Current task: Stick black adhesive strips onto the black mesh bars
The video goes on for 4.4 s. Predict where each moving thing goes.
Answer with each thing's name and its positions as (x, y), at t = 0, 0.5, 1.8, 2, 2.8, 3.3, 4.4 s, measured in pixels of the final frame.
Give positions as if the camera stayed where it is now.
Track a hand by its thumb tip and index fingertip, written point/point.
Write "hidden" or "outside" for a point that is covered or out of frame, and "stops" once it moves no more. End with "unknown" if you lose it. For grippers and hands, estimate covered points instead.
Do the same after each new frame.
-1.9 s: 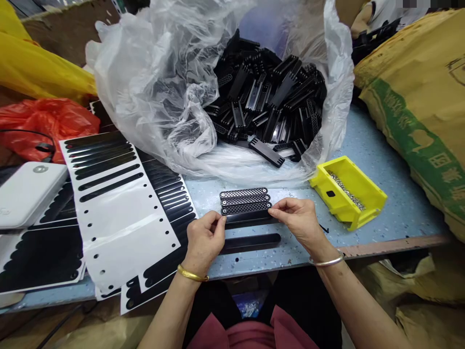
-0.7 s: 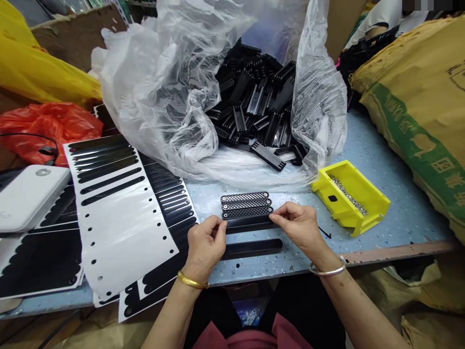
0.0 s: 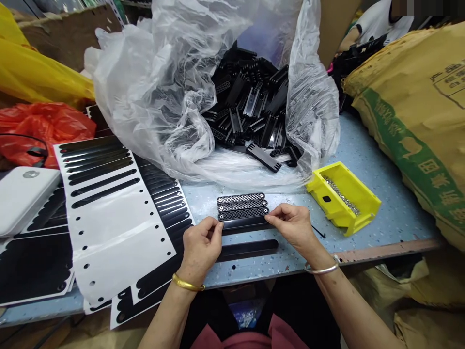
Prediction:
black adhesive strip: (243, 223) (244, 224) (243, 223) (244, 224) (256, 226) (253, 227) (241, 247)
black mesh bar: (243, 213) (243, 213) (243, 213) (243, 213) (243, 213) (232, 219) (241, 220)
left hand: (223, 223)/(223, 233) (223, 223)/(223, 232) (222, 222)/(222, 234) (222, 222)/(222, 233) (237, 243)/(250, 225) (236, 247)/(246, 226) (218, 238)/(216, 213)

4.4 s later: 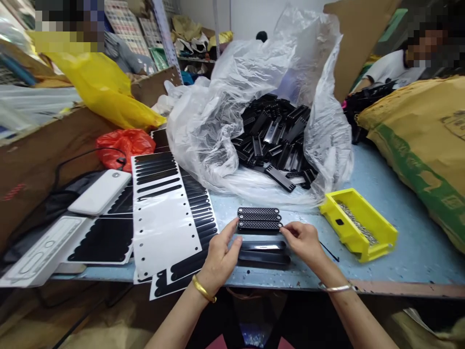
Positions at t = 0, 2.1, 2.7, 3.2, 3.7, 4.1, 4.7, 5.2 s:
white backing sheet of black strips: (163, 213) (199, 276) (216, 280) (196, 271) (190, 249) (205, 261) stops
black adhesive strip: hidden hidden hidden (236, 226) (278, 226) (264, 222) (259, 224) (260, 223)
left hand: (241, 238)/(240, 218) (189, 242)/(187, 243) (194, 257)/(204, 264) (174, 232)/(179, 230) (172, 213)/(168, 204) (237, 228)/(238, 232) (240, 227)/(244, 224) (242, 223)/(243, 224)
right hand: (283, 227)/(283, 233) (212, 275)/(205, 280) (191, 253)/(204, 252) (249, 225)/(249, 223) (304, 225)/(303, 222) (285, 222)/(287, 220) (277, 220)/(280, 221) (276, 221)/(279, 221)

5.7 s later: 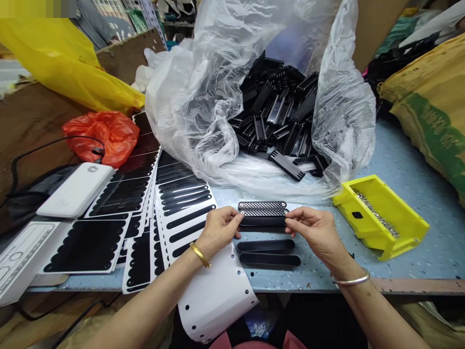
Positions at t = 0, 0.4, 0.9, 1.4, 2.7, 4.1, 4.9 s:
left hand: (246, 215)/(243, 221) (241, 214)/(241, 221) (244, 227)/(242, 223) (247, 228)/(244, 223) (239, 228)/(246, 215) (235, 222)/(239, 220) (250, 217)/(235, 230)
right hand: (283, 219)/(286, 218) (284, 218)/(287, 218) (290, 215)/(294, 212) (288, 216)/(291, 214) (286, 218)/(289, 217) stops

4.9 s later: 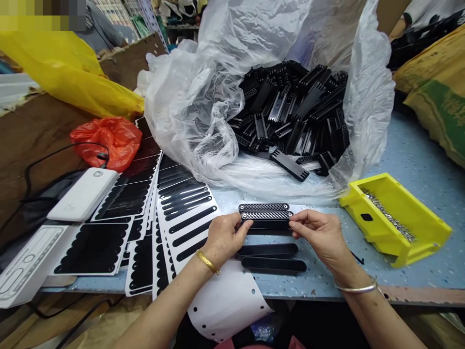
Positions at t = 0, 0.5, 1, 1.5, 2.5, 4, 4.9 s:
black adhesive strip: (269, 225) (267, 225) (273, 223) (270, 223) (270, 223) (269, 223) (282, 226)
black mesh bar: (267, 231) (267, 231) (267, 231) (267, 231) (267, 231) (267, 231) (281, 230)
left hand: (251, 220)/(235, 233) (245, 214)/(234, 232) (250, 217)/(237, 232) (251, 217)/(239, 230) (251, 217)/(241, 228) (251, 217)/(239, 229) (276, 248)/(282, 247)

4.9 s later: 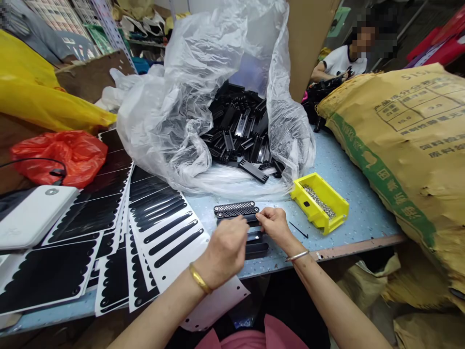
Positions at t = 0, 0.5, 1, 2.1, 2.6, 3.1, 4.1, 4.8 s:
white backing sheet of black strips: (182, 254) (182, 254) (182, 254) (182, 254) (182, 254) (182, 254) (186, 257) (185, 282)
black adhesive strip: (252, 237) (252, 237) (252, 237) (252, 237) (237, 234) (245, 231) (241, 238) (241, 238)
black adhesive strip: (248, 219) (231, 225) (239, 224) (238, 223) (238, 226) (238, 225) (240, 229) (240, 229)
black mesh bar: (248, 222) (231, 227) (239, 226) (238, 224) (238, 227) (238, 226) (240, 231) (240, 231)
black bar covered with a strip: (255, 249) (255, 249) (255, 249) (241, 241) (241, 241) (250, 241) (243, 248) (243, 248)
left hand: (244, 234)/(249, 233) (267, 244)/(263, 230) (210, 224)/(209, 227) (217, 248)/(215, 224) (225, 248)/(219, 224) (247, 257)/(246, 232) unknown
right hand: (256, 214)/(258, 222) (258, 214)/(258, 223) (257, 213)/(259, 224) (261, 243)/(263, 226) (256, 234)/(258, 218) (253, 215)/(258, 228) (248, 272)/(247, 276) (218, 333)/(218, 311)

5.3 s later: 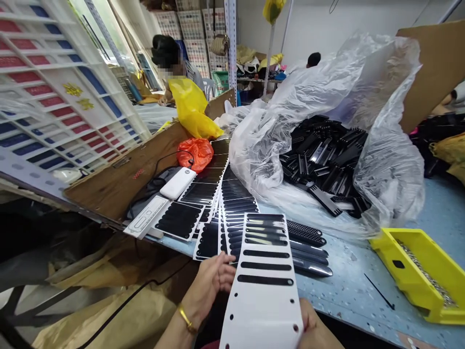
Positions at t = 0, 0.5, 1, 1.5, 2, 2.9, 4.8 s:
white backing sheet of black strips: (264, 283) (273, 296) (305, 335) outside outside outside (231, 203)
left hand: (229, 252)/(236, 261) (255, 260)/(257, 236) (301, 287)/(304, 287) (327, 305)/(333, 307) outside (305, 347)/outside (205, 157)/(203, 157)

